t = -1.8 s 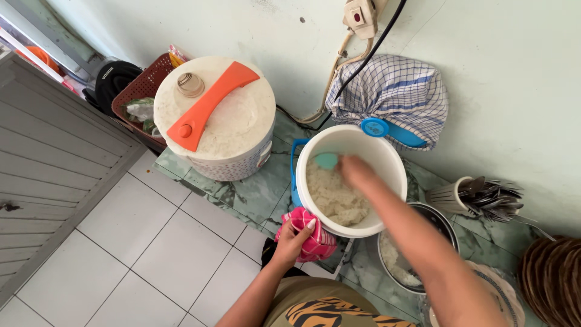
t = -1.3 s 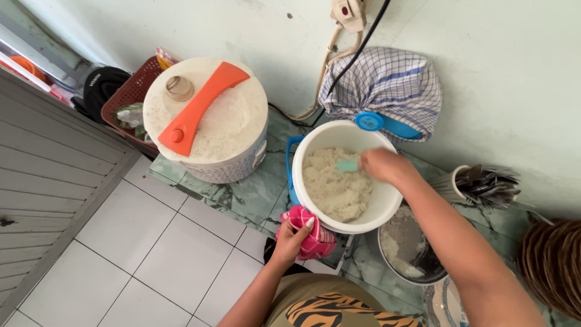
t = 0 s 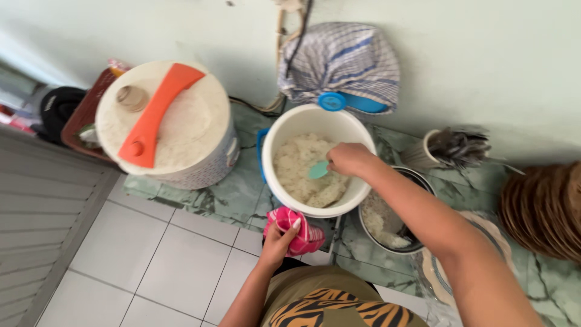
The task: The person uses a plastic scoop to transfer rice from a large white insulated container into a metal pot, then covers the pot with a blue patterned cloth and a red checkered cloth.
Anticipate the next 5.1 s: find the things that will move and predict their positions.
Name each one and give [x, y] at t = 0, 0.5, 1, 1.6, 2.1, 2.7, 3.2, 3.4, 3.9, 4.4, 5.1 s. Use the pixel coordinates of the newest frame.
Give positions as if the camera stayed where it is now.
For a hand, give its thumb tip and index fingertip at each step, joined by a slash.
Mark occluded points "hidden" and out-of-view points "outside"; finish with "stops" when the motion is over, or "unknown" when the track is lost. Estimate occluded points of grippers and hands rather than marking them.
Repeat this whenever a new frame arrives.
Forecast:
teal plastic rice scoop: [321, 168] [421, 228] [416, 219] [410, 209] [402, 216] [412, 218] [435, 224] [450, 223] [476, 205] [329, 145] [288, 156]
pink-red checkered cloth: [297, 232] [334, 238] [355, 237] [355, 238] [352, 239] [350, 241] [345, 244] [345, 243] [341, 244] [319, 244] [286, 223]
left hand: [298, 222]/[301, 222] [354, 237]/[353, 235] [370, 225]/[366, 228] [370, 226]/[366, 227] [370, 226]/[365, 229] [363, 228]/[361, 232] [356, 233]/[356, 238] [357, 233]/[358, 237] [353, 233]/[354, 238] [318, 236]/[322, 239] [280, 211]/[285, 211]
right hand: [331, 167]/[334, 162] [439, 223]/[442, 228] [406, 233]/[403, 233] [422, 221]/[421, 207] [399, 223]/[404, 208] [408, 225]/[424, 212] [431, 229]/[453, 222] [447, 230]/[471, 222] [472, 213]/[502, 204] [351, 159]/[342, 148] [308, 159]/[303, 159]

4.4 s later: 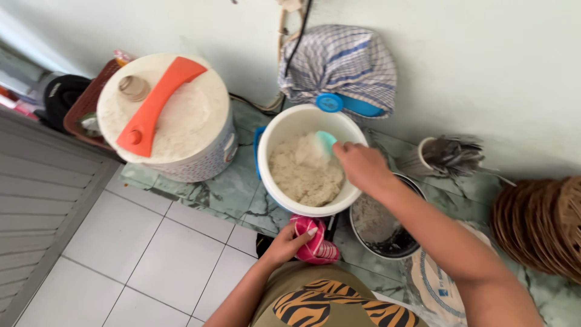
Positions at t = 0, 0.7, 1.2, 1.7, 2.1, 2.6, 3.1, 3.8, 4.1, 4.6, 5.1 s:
teal plastic rice scoop: [329, 143] [289, 153] [307, 172] [299, 160] [321, 178] [313, 173] [318, 184] [297, 164] [313, 159] [307, 179] [291, 174]
pink-red checkered cloth: [313, 241] [282, 218] [281, 217] [281, 218] [283, 218] [284, 217] [285, 220] [285, 220] [286, 221] [283, 220] [280, 219]
left hand: [313, 233]/[316, 236] [277, 205]/[281, 206] [276, 204]/[282, 202] [277, 206]/[283, 205] [277, 206]/[283, 203] [277, 204]/[283, 203] [280, 206]/[287, 205] stops
right hand: [350, 158]/[341, 147] [308, 157]/[303, 157] [323, 184]/[319, 183] [318, 162]/[316, 163] [328, 173]/[330, 173] [318, 168]/[320, 166] [321, 178]/[327, 172] [308, 170]/[311, 170] [323, 155]/[327, 155] [318, 177]/[320, 174] [298, 179]/[301, 175]

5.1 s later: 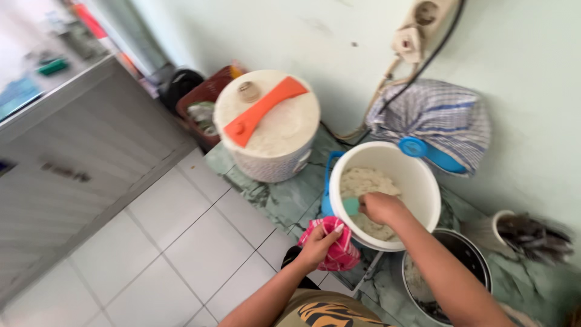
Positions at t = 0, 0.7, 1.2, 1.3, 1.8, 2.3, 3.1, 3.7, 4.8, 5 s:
teal plastic rice scoop: [353, 205] [401, 225] [439, 260] [446, 271] [495, 283] [452, 294] [453, 289] [462, 267] [430, 251] [428, 280]
pink-red checkered cloth: [332, 243] [351, 316] outside outside [386, 325] [398, 302] [400, 295] [400, 298] [396, 303] [396, 304]
left hand: [339, 229]/[343, 231] [358, 309]/[358, 303] [359, 325]/[358, 323] [359, 325]/[359, 322] [388, 305]/[382, 304] [420, 279]/[404, 278] [411, 271]/[404, 272] [421, 276]/[408, 270] [422, 287]/[402, 288] [425, 287]/[406, 287]
right hand: [359, 212]/[361, 209] [416, 240]/[412, 222] [458, 276]/[451, 255] [469, 289]/[462, 266] [524, 298]/[514, 277] [465, 283]/[468, 287] [472, 285]/[473, 291] [487, 272]/[485, 272] [449, 266]/[447, 264] [452, 290]/[450, 290]

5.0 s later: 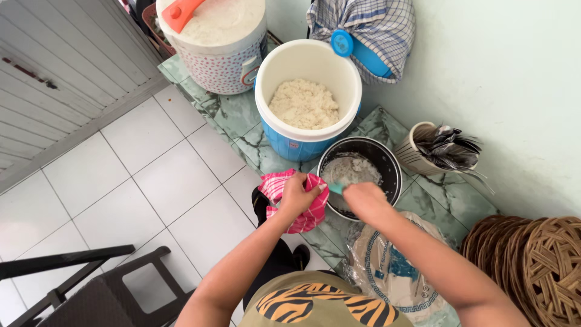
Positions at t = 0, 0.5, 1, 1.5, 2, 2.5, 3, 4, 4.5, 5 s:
teal plastic rice scoop: [338, 188] [363, 179] [363, 169] [372, 170] [367, 190] [346, 187] [352, 185] [368, 103] [326, 82] [297, 120]
pink-red checkered cloth: [298, 200] [297, 201] [296, 202] [300, 201] [301, 202] [302, 203] [302, 204] [285, 183] [258, 163] [251, 132]
left hand: [325, 187]/[311, 188] [324, 186]/[308, 185] [322, 186]/[311, 186] [324, 184]/[313, 185] [325, 186]/[315, 187] [327, 188]/[315, 189] [320, 190]/[318, 190] [285, 157]/[291, 164] [246, 141]/[254, 143] [246, 113]/[252, 116]
right hand: [356, 197]/[356, 198] [380, 184]/[380, 184] [373, 182]/[372, 182] [377, 176]/[386, 181] [380, 190]/[384, 192] [350, 183]/[357, 188] [352, 184]/[360, 186] [376, 100]/[388, 114] [333, 91]/[333, 78] [311, 122]/[310, 124]

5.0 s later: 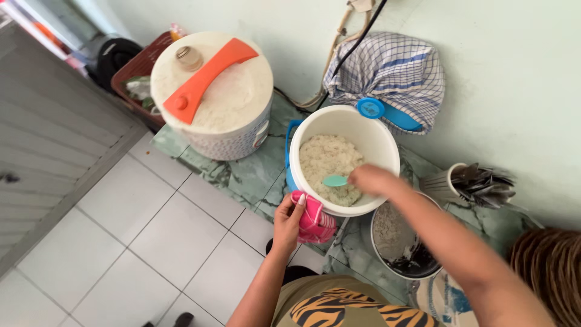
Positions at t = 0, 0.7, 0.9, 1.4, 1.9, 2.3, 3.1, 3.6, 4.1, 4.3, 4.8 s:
teal plastic rice scoop: [339, 181] [354, 167] [350, 152] [338, 184] [346, 149] [334, 166] [436, 266] [434, 262] [405, 250] [400, 253] [421, 234]
pink-red checkered cloth: [313, 218] [304, 213] [304, 211] [307, 213] [308, 219] [311, 224] [358, 250] [361, 250] stops
left hand: [303, 199]/[308, 199] [303, 198]/[306, 202] [303, 198]/[306, 201] [306, 198]/[309, 202] [300, 202]/[305, 206] [303, 209]/[308, 213] [380, 238]/[376, 234] [386, 239]/[376, 238] stops
right hand: [356, 182]/[352, 182] [367, 171]/[362, 171] [362, 166]/[362, 169] [358, 182]/[360, 187] [360, 152]/[355, 153] [349, 176]/[348, 177] [439, 243]/[437, 243] [432, 257]/[433, 245] [418, 251]/[420, 253] [411, 253]/[411, 253] [435, 248]/[435, 233]

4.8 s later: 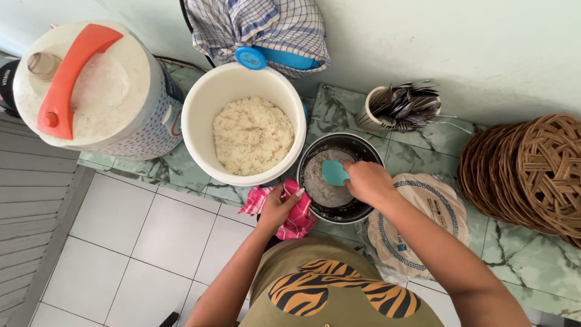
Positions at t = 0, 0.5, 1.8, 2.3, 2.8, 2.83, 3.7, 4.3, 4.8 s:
teal plastic rice scoop: [337, 174] [337, 190] [320, 179] [325, 181] [343, 159] [342, 154] [349, 123] [334, 160] [338, 144]
pink-red checkered cloth: [284, 209] [283, 210] [284, 211] [284, 214] [279, 216] [277, 216] [275, 218] [279, 208] [271, 214]
left hand: [301, 193]/[299, 192] [301, 193]/[299, 192] [302, 194]/[300, 193] [303, 193]/[302, 193] [288, 195]/[288, 195] [287, 196]/[287, 196] [278, 198]/[282, 198] [298, 182]/[295, 182] [278, 196]/[280, 197]
right hand: [352, 183]/[351, 168] [346, 200]/[348, 186] [328, 189]/[336, 175] [332, 191]/[336, 175] [353, 171]/[357, 152] [354, 166]/[358, 147] [364, 145]/[370, 120] [342, 170]/[350, 161] [358, 158]/[362, 144]

